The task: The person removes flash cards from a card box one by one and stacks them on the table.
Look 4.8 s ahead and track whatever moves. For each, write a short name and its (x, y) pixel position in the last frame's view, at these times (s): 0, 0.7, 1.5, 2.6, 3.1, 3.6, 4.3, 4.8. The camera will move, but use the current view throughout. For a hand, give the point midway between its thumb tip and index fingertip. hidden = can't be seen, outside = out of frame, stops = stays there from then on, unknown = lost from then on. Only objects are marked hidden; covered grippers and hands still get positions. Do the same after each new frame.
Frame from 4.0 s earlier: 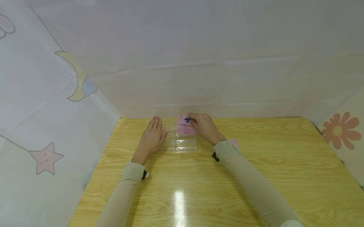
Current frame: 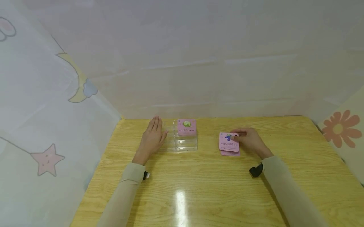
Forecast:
right hand: (235, 136) (235, 139) (235, 140) (234, 140) (235, 138) (232, 134) (223, 128) (215, 124)

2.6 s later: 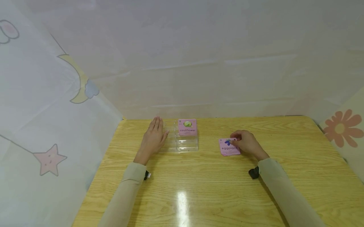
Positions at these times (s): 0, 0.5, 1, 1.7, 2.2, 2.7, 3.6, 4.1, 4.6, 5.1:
right hand: (235, 140) (235, 138) (232, 133) (223, 128) (215, 124) (207, 121) (196, 121) (193, 124) (191, 123) (189, 124)

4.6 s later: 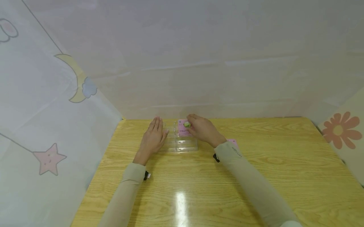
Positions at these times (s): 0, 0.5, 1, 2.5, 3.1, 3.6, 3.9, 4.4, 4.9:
pink cauliflower flash card: (185, 128) (184, 128) (184, 128) (186, 124) (192, 119) (203, 121) (212, 127) (224, 135) (228, 143)
right hand: (191, 123) (189, 124) (188, 124) (191, 118) (201, 114) (213, 115) (221, 122) (233, 129) (235, 136)

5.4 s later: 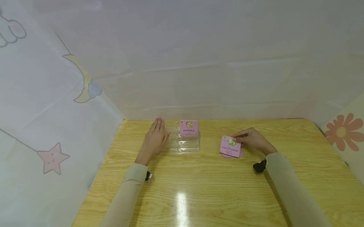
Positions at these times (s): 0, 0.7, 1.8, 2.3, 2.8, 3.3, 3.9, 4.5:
right hand: (236, 139) (235, 140) (234, 140) (234, 140) (234, 137) (230, 133) (220, 130) (202, 129)

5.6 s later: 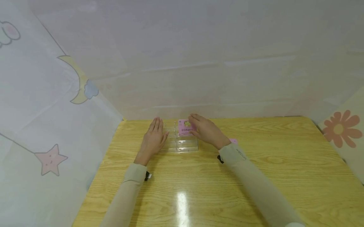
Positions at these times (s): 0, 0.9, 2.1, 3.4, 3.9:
pink potato flash card: (186, 128) (186, 128) (185, 129) (188, 122) (196, 121)
right hand: (193, 126) (193, 124) (190, 125) (197, 117) (207, 116)

